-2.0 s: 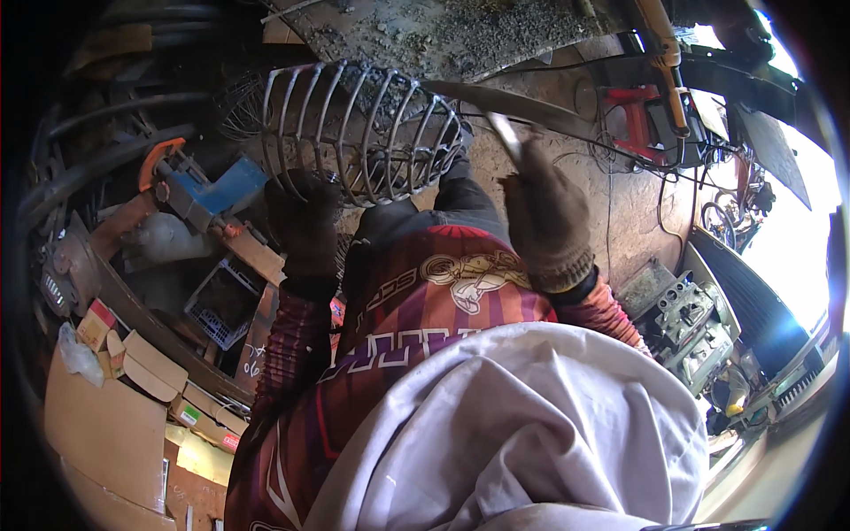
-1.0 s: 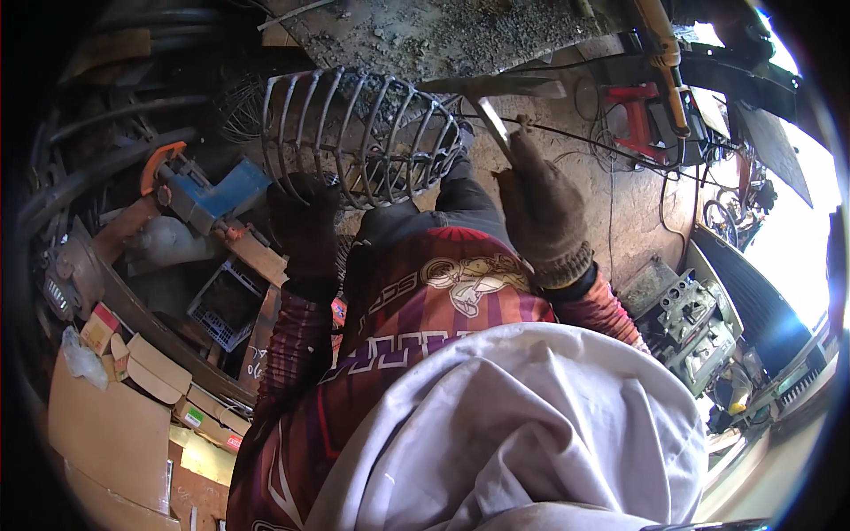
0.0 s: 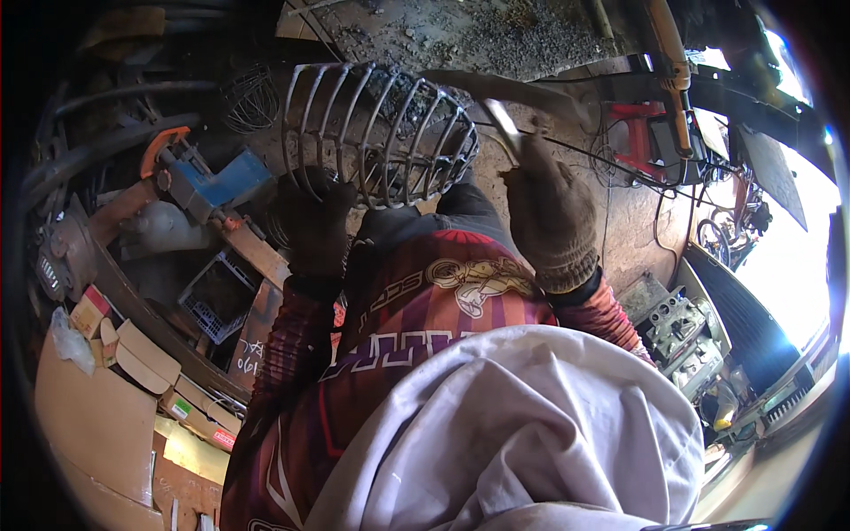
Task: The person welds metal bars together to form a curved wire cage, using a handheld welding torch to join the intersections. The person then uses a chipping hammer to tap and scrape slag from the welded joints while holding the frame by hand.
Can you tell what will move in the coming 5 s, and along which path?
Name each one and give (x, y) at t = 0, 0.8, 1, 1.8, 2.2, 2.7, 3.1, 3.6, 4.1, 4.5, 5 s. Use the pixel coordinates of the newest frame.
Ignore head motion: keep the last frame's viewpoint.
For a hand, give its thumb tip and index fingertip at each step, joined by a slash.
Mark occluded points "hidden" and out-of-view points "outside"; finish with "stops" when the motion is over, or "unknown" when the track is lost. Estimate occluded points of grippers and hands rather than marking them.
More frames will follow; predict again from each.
curved welded wire cage: (377, 135) (378, 135) (378, 134) (383, 132) (380, 134) (367, 139) (358, 140) (376, 140) (379, 139) stops
T-shaped metal chipping hammer: (499, 115) (513, 115) (509, 108) (512, 123) (506, 119) (571, 107) (538, 130) (523, 115) (497, 117) (475, 105) (468, 97)
left hand: (346, 182)/(325, 187) (348, 188)/(324, 185) (354, 191)/(334, 190) (350, 182)/(330, 187) (349, 184)/(326, 183) (276, 194)/(294, 174) (261, 195)/(279, 175) (343, 196)/(315, 188) (347, 192)/(321, 191) (353, 189)/(325, 190) (355, 195)/(327, 185)
right hand: (511, 182)/(519, 131) (517, 178)/(525, 129) (514, 180)/(523, 124) (515, 189)/(523, 141) (517, 184)/(522, 138) (554, 178)/(563, 141) (535, 189)/(542, 147) (530, 181)/(529, 153) (511, 180)/(518, 133) (509, 170)/(519, 124) (509, 172)/(514, 123)

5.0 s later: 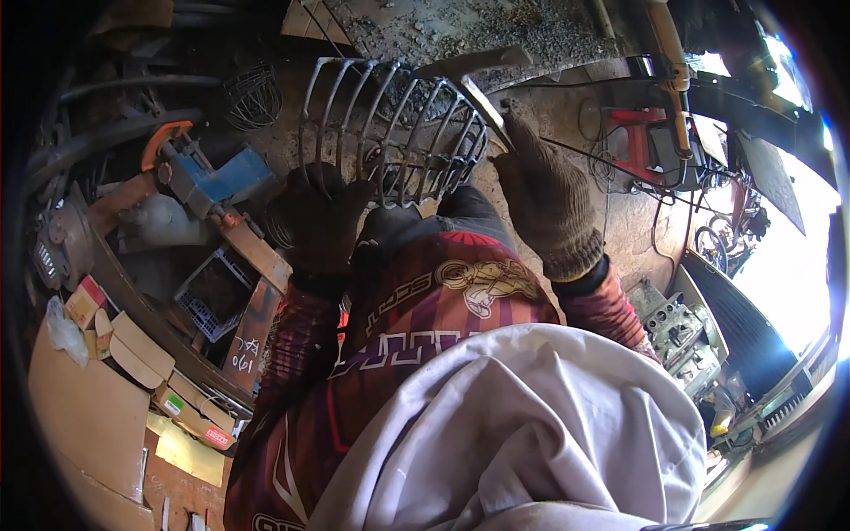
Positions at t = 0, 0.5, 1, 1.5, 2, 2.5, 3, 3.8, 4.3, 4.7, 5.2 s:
T-shaped metal chipping hammer: (475, 92) (482, 89) (488, 98) (487, 96) (513, 94) (465, 92) (472, 81) (500, 73) (510, 85) (480, 88) (490, 91)
left hand: (359, 188)/(332, 177) (369, 187)/(339, 182) (371, 184)/(336, 188) (369, 182)/(337, 193) (373, 187)/(338, 201) (373, 184)/(338, 197) (373, 182)/(344, 189) (382, 183)/(348, 196) (379, 181)/(346, 183) stops
right hand: (513, 166)/(519, 118) (524, 166)/(529, 119) (523, 169)/(530, 122) (522, 168)/(531, 122) (534, 166)/(542, 121) (509, 161)/(512, 107) (507, 157)/(512, 105) (519, 151)/(526, 95) (514, 164)/(528, 108) (513, 163)/(520, 112) (511, 159)/(514, 113)

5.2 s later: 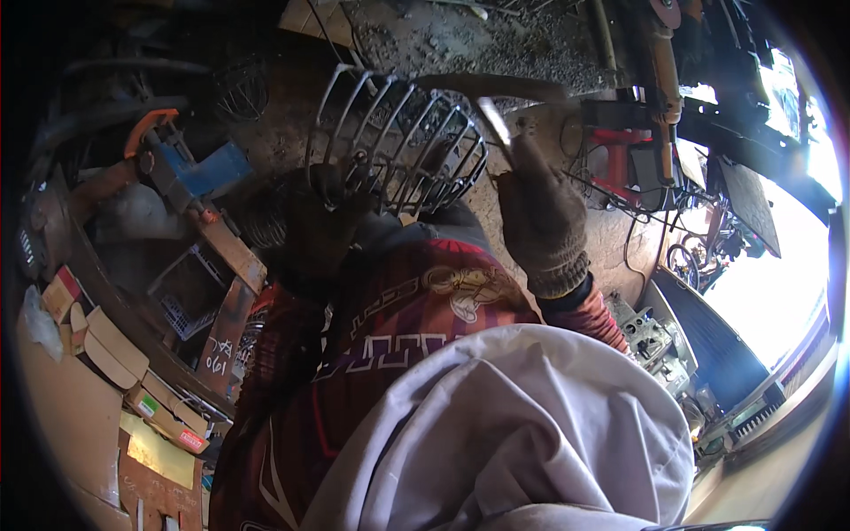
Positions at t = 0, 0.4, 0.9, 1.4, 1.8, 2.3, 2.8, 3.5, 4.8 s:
T-shaped metal chipping hammer: (490, 113) (471, 101) (471, 104) (455, 104) (492, 111) (480, 102) (464, 101) (465, 102) (456, 79)
right hand: (504, 181)/(512, 137) (503, 179)/(509, 132) (504, 177)/(509, 132) (498, 173)/(495, 121) (508, 173)/(502, 123) (499, 172)/(497, 123) (500, 167)/(496, 122) (502, 172)/(500, 121) (492, 161)/(480, 107)

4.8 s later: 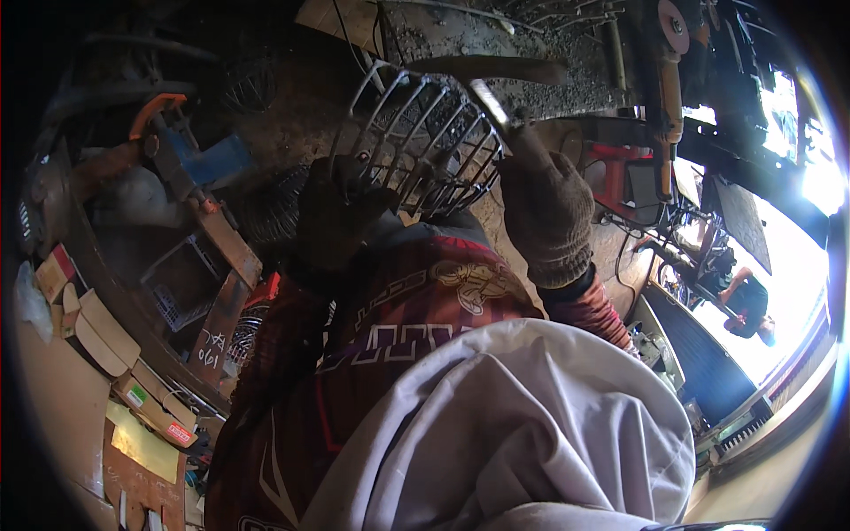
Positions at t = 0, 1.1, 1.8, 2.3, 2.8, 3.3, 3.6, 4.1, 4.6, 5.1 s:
curved welded wire cage: (414, 142) (395, 144) (438, 158) (428, 163) stops
T-shaped metal chipping hammer: (483, 93) (521, 93) (560, 151) (511, 143) (527, 166) (534, 177) (520, 169) (521, 155) (522, 140) (539, 141)
left hand: (389, 196)/(357, 178) (402, 153)/(381, 145) (384, 157)/(358, 157) (367, 145)/(355, 146) (375, 151)/(363, 145) (373, 150)/(360, 148) (372, 150)/(361, 147) (383, 158)/(366, 155) (382, 159)/(366, 154) (386, 161)/(364, 164)
right hand: (509, 172)/(504, 121) (517, 179)/(519, 144) (550, 212)/(554, 187) (524, 204)/(534, 174) (522, 216)/(528, 184) (527, 215)/(532, 186) (517, 213)/(526, 188) (694, 273)/(692, 256) (537, 206)/(543, 183) (541, 210)/(555, 184)

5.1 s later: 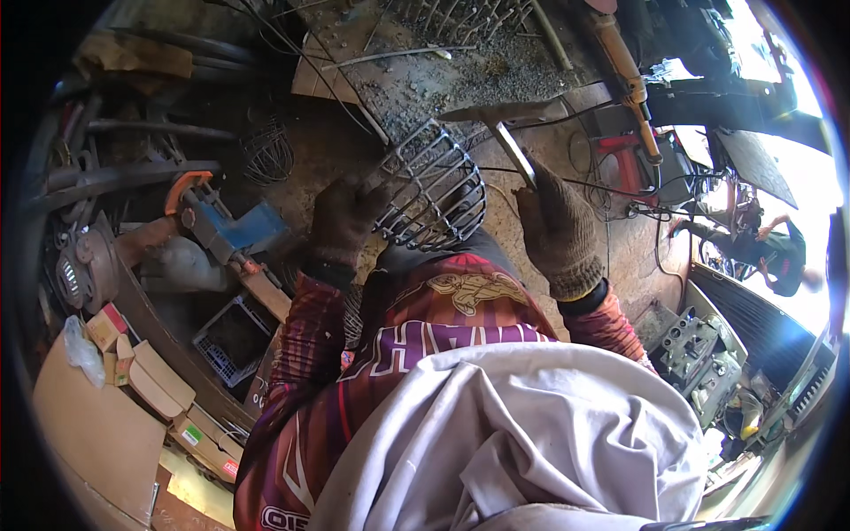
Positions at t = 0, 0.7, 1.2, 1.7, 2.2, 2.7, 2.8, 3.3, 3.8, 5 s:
curved welded wire cage: (426, 186) (427, 186) (428, 186) (422, 183) (357, 175) (364, 179) (359, 180) (350, 175) (350, 156) (397, 145)
T-shaped metal chipping hammer: (503, 135) (511, 149) (495, 145) (558, 117) (511, 120) (506, 120) (506, 122) (504, 119) (523, 77) (508, 81)
left hand: (387, 188)/(370, 196) (380, 188)/(369, 192) (385, 186)/(370, 187) (372, 193)/(346, 206) (253, 203)/(255, 213) (264, 212)/(256, 216) (259, 206)/(251, 213) (247, 212)/(242, 204) (254, 191)/(247, 179) (318, 181)/(299, 155)
right hand: (522, 196)/(530, 169) (525, 202)/(529, 170) (518, 198)/(522, 169) (548, 178)/(548, 164) (515, 167)/(514, 150) (506, 163)/(504, 153) (505, 163)/(502, 155) (505, 163)/(501, 153) (541, 120)/(545, 100) (680, 71)/(676, 81)

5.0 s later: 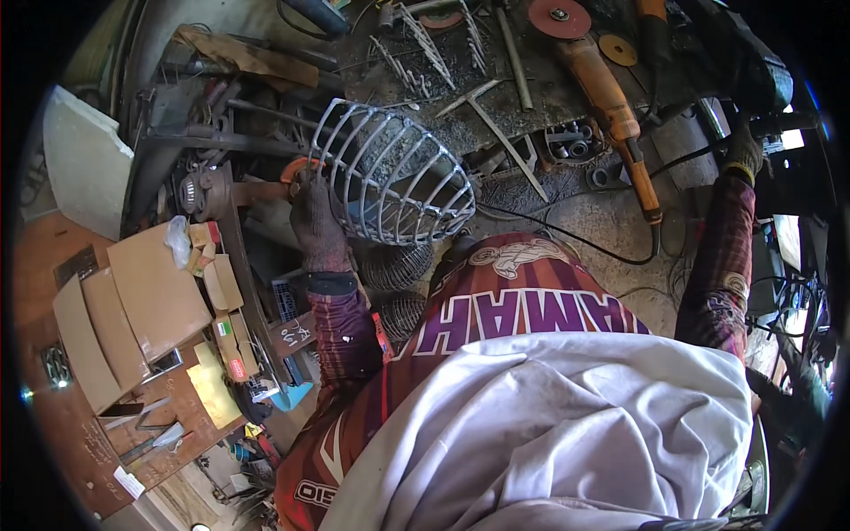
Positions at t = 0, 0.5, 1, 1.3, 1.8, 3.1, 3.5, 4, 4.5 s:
curved welded wire cage: (389, 173) (391, 171) (394, 173) (386, 178) (385, 173) (356, 178) (364, 167) (358, 144) (332, 151)
left hand: (322, 187)/(318, 169) (305, 185)/(315, 166) (320, 176)/(330, 162) (314, 181)/(320, 164) (326, 152)/(328, 139) (250, 242)/(251, 209) (290, 214)/(272, 200) (370, 183)/(343, 175) (310, 175)/(303, 169)
right hand: (742, 114)/(747, 133) (770, 117)/(772, 134) (766, 169)/(761, 163) (754, 154)/(758, 151) (787, 119)/(794, 136) (771, 137)/(781, 156) (778, 177)/(780, 171) (549, 185)/(568, 150) (514, 144)/(512, 160)

